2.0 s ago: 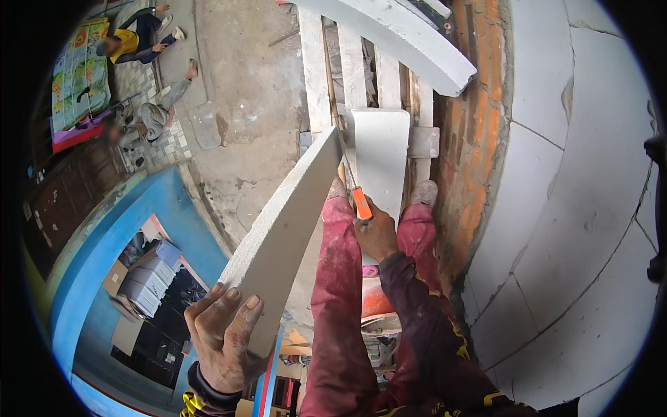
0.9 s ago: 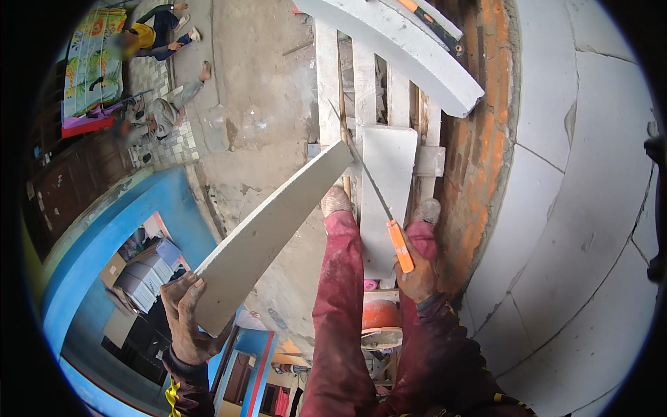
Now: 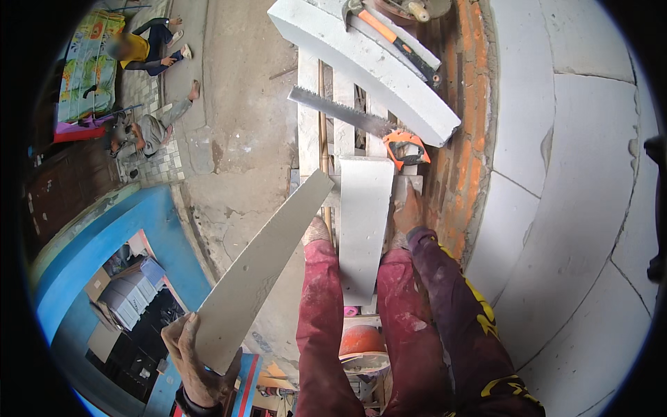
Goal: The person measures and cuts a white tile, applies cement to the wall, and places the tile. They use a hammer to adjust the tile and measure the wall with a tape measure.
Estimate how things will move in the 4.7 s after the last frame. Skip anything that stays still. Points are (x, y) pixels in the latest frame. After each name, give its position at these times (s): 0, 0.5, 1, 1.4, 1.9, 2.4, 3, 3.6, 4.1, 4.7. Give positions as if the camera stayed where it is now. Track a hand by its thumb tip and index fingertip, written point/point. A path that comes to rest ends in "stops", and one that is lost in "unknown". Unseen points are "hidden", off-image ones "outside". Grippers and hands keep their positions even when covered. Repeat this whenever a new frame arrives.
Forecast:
long narrow white block strip: (261, 266) (314, 267) (361, 331) outside hidden hidden hidden hidden hidden hidden
left hand: (232, 356)/(193, 318) (339, 378)/(290, 346) (310, 310)/(323, 291) outside/(478, 398) unknown
right hand: (399, 204)/(409, 179) (281, 296)/(312, 269) (368, 414)/(393, 357) outside unknown

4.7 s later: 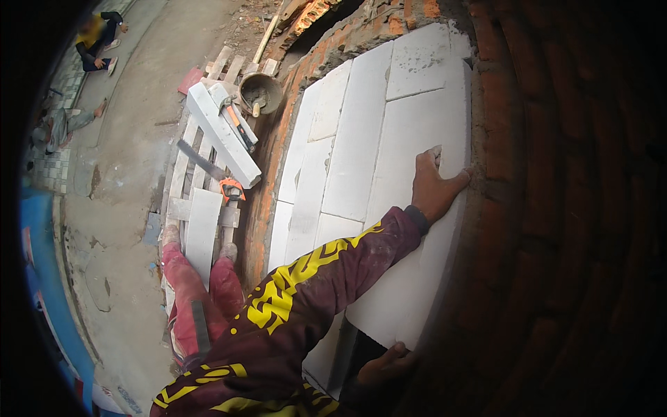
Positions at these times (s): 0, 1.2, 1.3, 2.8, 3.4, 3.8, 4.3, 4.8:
long narrow white block strip: (450, 214) (207, 250) (204, 249) (165, 236) (171, 232) (177, 233) (178, 244) (183, 247)
left hand: (470, 171)/(435, 149) (206, 237)/(207, 238) (201, 238)/(199, 234) (136, 223)/(141, 219) (162, 249)/(157, 236) (173, 266)/(165, 254) (174, 299)/(167, 287) (195, 299)/(180, 285)
right hand: (402, 346)/(410, 344) (207, 296)/(230, 268) (204, 291)/(224, 262) (249, 314)/(258, 305) (245, 278)/(258, 273) (248, 202)/(255, 209) (257, 108)/(270, 113) (270, 107)/(276, 108)

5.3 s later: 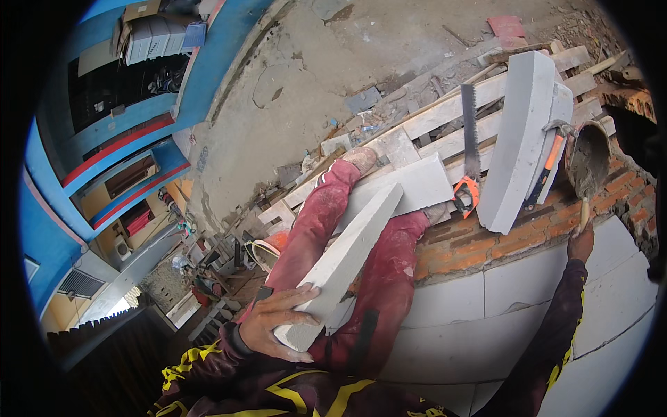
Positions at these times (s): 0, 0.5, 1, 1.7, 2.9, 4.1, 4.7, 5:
long narrow white block strip: (344, 261) (322, 274) (308, 265) (317, 292) (351, 153) (336, 184) (311, 286) (300, 285)
trowel with wooden handle: (586, 193) (550, 217) (413, 289) (332, 319) (264, 258) hidden (237, 312) (250, 350)
orange mortar bucket with yellow handle: (269, 250) (269, 250) (269, 250) (269, 250) (269, 250) (269, 250) (269, 308) (284, 332)
left hand: (307, 359)/(313, 322) (315, 354)/(316, 317) (295, 333)/(299, 301) (274, 297)/(287, 263) (225, 221)/(243, 160) (241, 271)/(256, 187) (277, 308)/(296, 252) (260, 299)/(273, 262)
right hand: (582, 223)/(592, 218) (530, 267)/(527, 245) (385, 318)/(398, 309) (299, 319)/(314, 324) (228, 251)/(231, 251) (223, 271)/(228, 268) (212, 324)/(226, 322) (229, 360)/(240, 361)

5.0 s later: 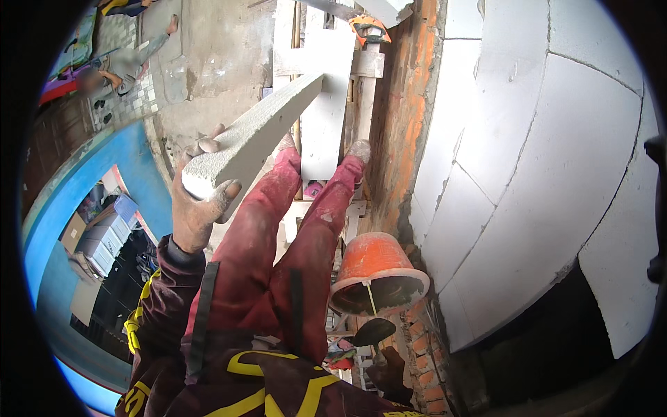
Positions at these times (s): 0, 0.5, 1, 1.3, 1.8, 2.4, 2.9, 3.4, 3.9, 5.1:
long narrow white block strip: (255, 132) (236, 137) (240, 162) (263, 159) (252, 155) (249, 158) (253, 159) (261, 157) (251, 159) (269, 150)
trowel with wooden handle: (373, 335) (396, 143) (305, 50) (262, 40) (352, 60) (320, 79) (343, 96) hidden hidden hidden
orange mortar bucket with yellow handle: (377, 275) (382, 137) (343, 55) (326, 51) stops
left hand: (233, 188)/(216, 143) (240, 208)/(215, 173) (250, 248)/(224, 222) (275, 260)/(247, 232) (258, 240)/(233, 213) (255, 239)/(229, 213) (247, 228)/(224, 205) (254, 205)/(238, 185) (250, 202)/(230, 177) (287, 205)/(257, 168)
right hand: (367, 367)/(378, 357) (393, 218)/(401, 198) (337, 93)/(339, 66) (313, 55)/(306, 34) (357, 89)/(367, 72) (330, 99)/(338, 97) (359, 128)/(355, 119) unknown

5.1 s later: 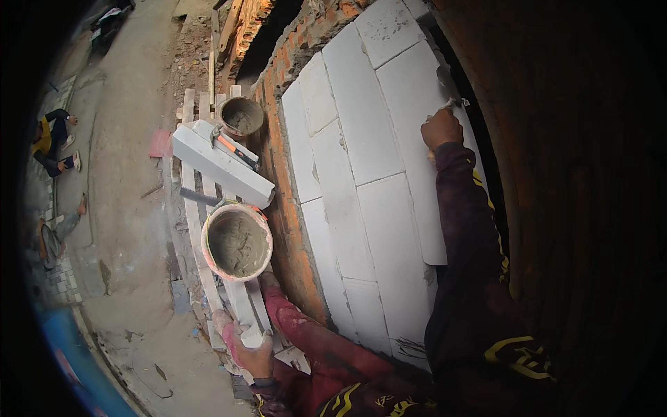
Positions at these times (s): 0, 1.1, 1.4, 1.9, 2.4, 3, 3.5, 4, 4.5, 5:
long narrow white block strip: (243, 310) (237, 319) (235, 321) (242, 315) (244, 314) (240, 315) (223, 322) (230, 322) (240, 316) (240, 314)
trowel with wooden handle: (448, 92) (233, 266) (258, 265) (455, 116) (465, 118) (386, 222) (243, 257) (250, 261) (297, 209) (469, 140)
left hand: (267, 336)/(239, 323) (254, 358)/(234, 358) (249, 359)/(229, 357) (250, 340)/(232, 332) (259, 336)/(241, 330) (262, 343)/(233, 328) (258, 361)/(235, 353) (256, 362)/(233, 353) (242, 342)/(226, 336) (246, 330)/(230, 320)
right hand: (429, 123)/(441, 118) (240, 278)/(247, 279) (274, 273)/(270, 281) (440, 154)/(449, 143) (450, 156)/(461, 151) (376, 270)/(377, 260) (251, 267)/(254, 263) (268, 269)/(264, 276) (312, 256)/(297, 246) (454, 186)/(468, 177)

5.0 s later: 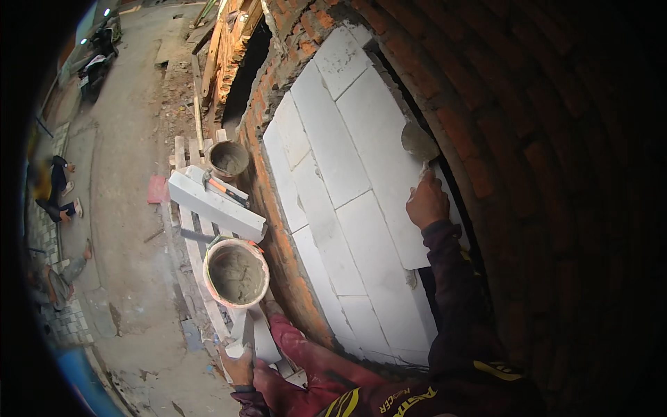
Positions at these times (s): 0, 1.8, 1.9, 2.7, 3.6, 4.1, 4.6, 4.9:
long narrow white block strip: (241, 334) (246, 330) (246, 330) (245, 331) (237, 335) (245, 331) (254, 327) (254, 325)
trowel with wooden handle: (421, 148) (441, 184) (443, 190) (346, 285) (235, 294) (279, 274) (458, 246) (443, 266)
left hand: (247, 348)/(232, 340) (252, 340)/(238, 334) (251, 340)/(237, 335) (251, 346)/(232, 337) (253, 363)/(234, 364) (246, 353)/(231, 347) (257, 337)/(242, 333) (262, 334)/(247, 332)
right hand: (414, 193)/(426, 182) (421, 217)/(434, 212) (423, 223)/(436, 218) (345, 323)/(348, 315) (245, 306)/(246, 305) (301, 292)/(295, 295) (437, 282)/(454, 267) (426, 305)/(443, 289)

